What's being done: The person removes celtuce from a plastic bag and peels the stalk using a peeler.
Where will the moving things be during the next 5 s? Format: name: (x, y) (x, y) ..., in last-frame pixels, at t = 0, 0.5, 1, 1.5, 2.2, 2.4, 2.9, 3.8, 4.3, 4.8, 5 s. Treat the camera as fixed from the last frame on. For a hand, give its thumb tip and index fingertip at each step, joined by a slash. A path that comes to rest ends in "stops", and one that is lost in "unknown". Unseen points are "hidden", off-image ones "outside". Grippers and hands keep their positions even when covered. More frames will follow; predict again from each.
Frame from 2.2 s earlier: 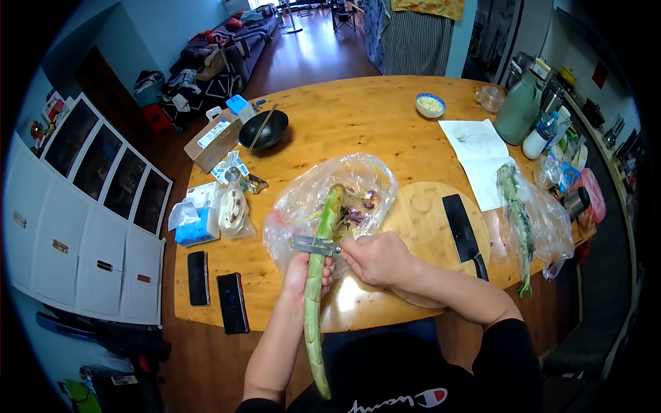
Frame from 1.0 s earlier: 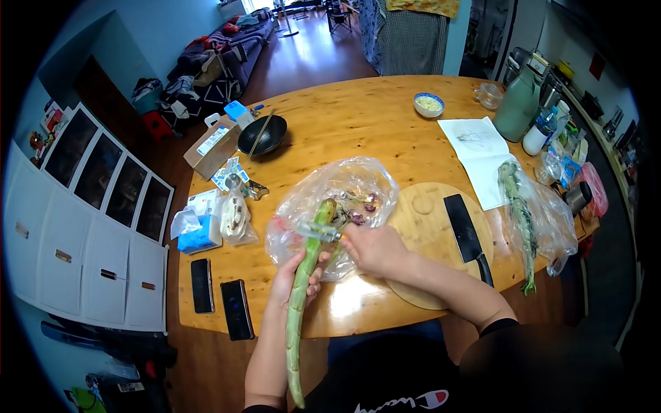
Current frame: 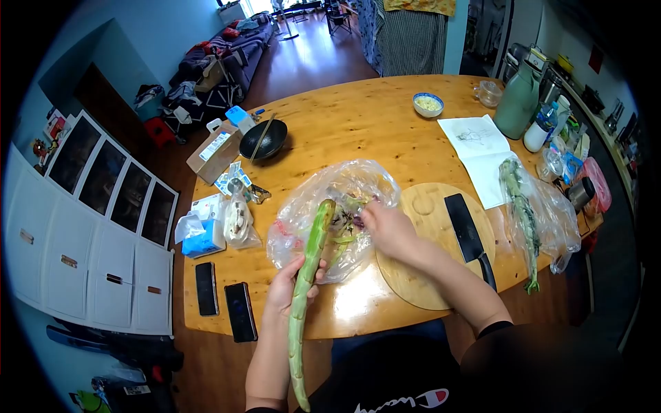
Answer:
metal peeler with orange handle: (357, 212) (346, 229) (358, 210) (341, 230) (360, 207) (332, 255) (340, 226) (338, 225) (356, 209) (332, 243) (331, 242)
left hand: (301, 255)/(321, 259) (309, 254)/(322, 247) (299, 255)/(311, 240) (307, 257)/(317, 244) (299, 254)/(313, 255) (307, 251)/(323, 255) (306, 246)/(321, 240) (307, 242)/(322, 240) (302, 248)/(316, 241) (309, 252)/(323, 253) (307, 250)/(320, 247)
right hand: (361, 216)/(371, 219) (351, 242)/(363, 239) (365, 212)/(373, 217) (349, 237)/(360, 234) (366, 215)/(372, 220) (341, 263)/(353, 258) (349, 234)/(360, 232) (347, 234)/(357, 231) (363, 211)/(371, 216) (345, 247)/(357, 243) (343, 249)/(354, 244)

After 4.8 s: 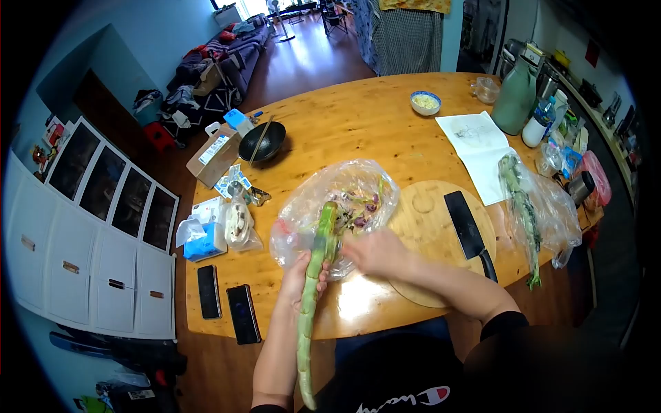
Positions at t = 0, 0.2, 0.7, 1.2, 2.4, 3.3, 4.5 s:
long green celtuce stalk: (307, 304) (307, 304) (304, 306) (304, 306) (307, 302) (321, 271) (329, 264)
metal peeler with orange handle: (333, 244) (332, 242) (344, 214) (343, 216) (354, 205) (343, 223) (348, 214)
left hand: (310, 253)/(324, 254) (308, 251)/(321, 248) (305, 255)/(320, 250) (304, 254)/(319, 262) (308, 249)/(322, 250) (302, 216)/(322, 214) (311, 209)/(323, 207)
right hand: (345, 247)/(358, 242) (343, 249)/(354, 244) (351, 217)/(359, 215) (352, 221)/(360, 224) (357, 213)/(365, 210) (346, 218)/(344, 236) (350, 223)/(355, 233)

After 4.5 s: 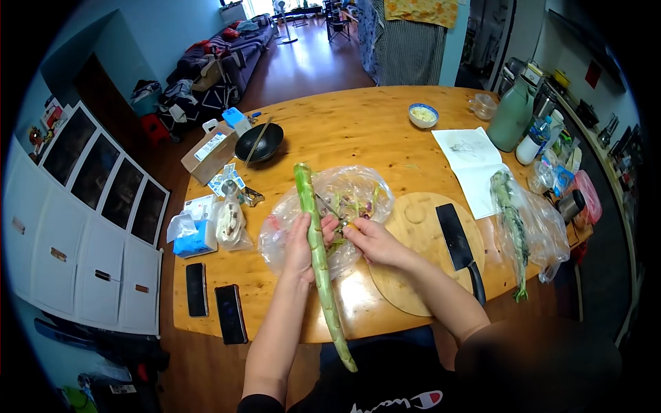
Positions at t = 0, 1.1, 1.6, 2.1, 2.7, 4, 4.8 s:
long green celtuce stalk: (320, 268) (315, 272) (307, 268) (295, 282) (302, 289) (305, 301) (297, 300)
metal peeler with orange handle: (342, 220) (345, 214) (409, 146) (395, 150) (329, 211) (327, 248) (339, 202)
left hand: (306, 213)/(318, 212) (303, 215)/(321, 224) (304, 219)/(309, 219) (289, 225)/(302, 223) (292, 229)/(303, 226) (308, 244)/(321, 265) (298, 245)/(316, 258)
right hand: (344, 230)/(347, 239) (347, 219)/(349, 219) (413, 163)/(419, 153) (386, 177)/(389, 163) (327, 236)/(332, 224) (336, 250)/(352, 249) (343, 207)/(354, 213)

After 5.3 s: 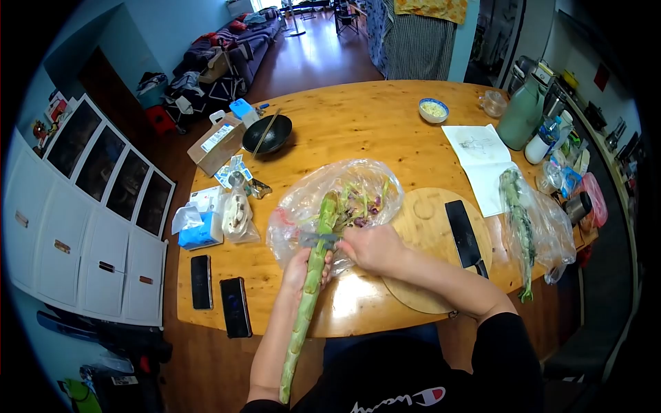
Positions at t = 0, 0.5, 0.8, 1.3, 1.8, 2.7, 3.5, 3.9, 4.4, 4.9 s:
metal peeler with orange handle: (333, 242) (339, 220) (352, 198) (350, 201) (336, 245) (358, 192) (330, 255) (335, 244) (343, 229) (364, 189)
left hand: (313, 241)/(326, 245) (311, 240)/(326, 236) (304, 239)/(319, 232) (305, 236)/(319, 228) (315, 245)/(329, 249) (303, 244)/(313, 230) (308, 236)/(321, 229) (311, 243)/(322, 238) (314, 241)/(322, 232) (311, 239)/(325, 233)
right hand: (340, 244)/(356, 243) (348, 220)/(361, 221) (359, 202)/(371, 207) (355, 208)/(369, 207) (345, 246)/(360, 245) (363, 196)/(374, 200) (338, 261)/(351, 257) (343, 250)/(357, 248) (348, 235)/(362, 233) (365, 196)/(376, 200)

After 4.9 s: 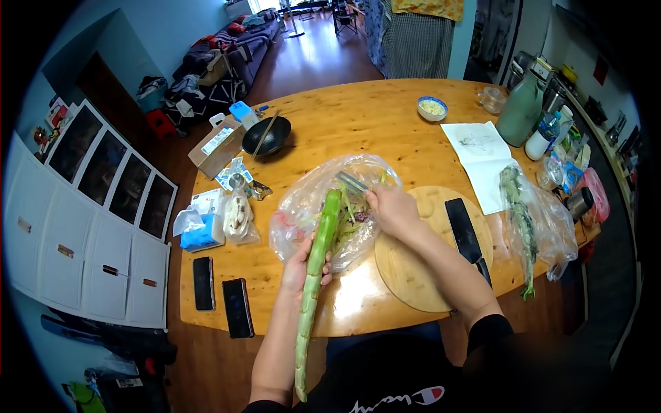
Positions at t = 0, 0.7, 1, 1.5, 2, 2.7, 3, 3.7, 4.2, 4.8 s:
metal peeler with orange handle: (362, 189) (327, 203) (329, 203) (349, 197) (333, 259) (356, 196) (362, 182) (336, 250) (334, 247) (353, 201)
left hand: (310, 239)/(324, 233) (299, 233)/(318, 232) (302, 234)/(318, 232) (304, 238)/(323, 238) (317, 243)/(331, 251) (316, 239)/(331, 247) (311, 237)/(328, 241) (317, 240)/(336, 248) (316, 237)/(332, 246) (305, 238)/(323, 248)
right hand: (364, 195)/(375, 199) (326, 225)/(330, 222) (331, 225)/(331, 222) (351, 211)/(359, 200) (341, 257)/(357, 254) (361, 201)/(375, 205) (364, 188)/(378, 189) (344, 254)/(360, 250) (342, 252)/(358, 247) (358, 200)/(367, 209)

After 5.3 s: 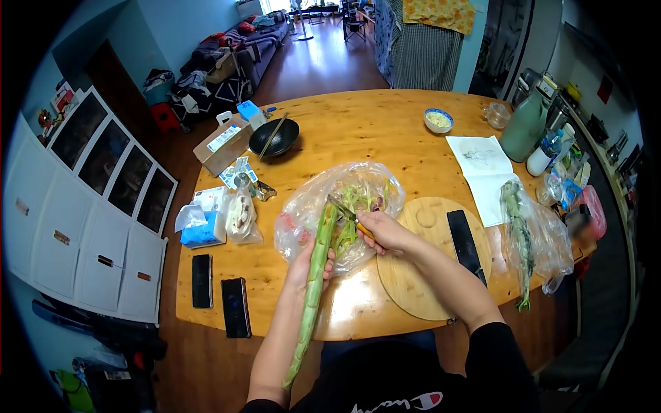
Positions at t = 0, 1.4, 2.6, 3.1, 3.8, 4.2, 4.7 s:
long green celtuce stalk: (313, 294) (334, 273) (337, 271) (331, 270) (340, 267) (339, 268) (333, 275)
metal peeler with orange handle: (354, 220) (360, 211) (357, 225) (358, 208) (357, 216) (337, 203) (340, 222)
left hand: (310, 236)/(330, 246) (321, 209)/(338, 221) (325, 211)/(342, 221) (322, 211)/(337, 224) (326, 217)/(341, 226) (323, 217)/(338, 225) (324, 222)/(336, 231)
right hand: (357, 212)/(361, 234) (364, 206)/(366, 229) (362, 215)/(363, 239) (364, 210)/(371, 222) (358, 205)/(352, 201) (344, 207)/(341, 205) (347, 203)/(350, 208)

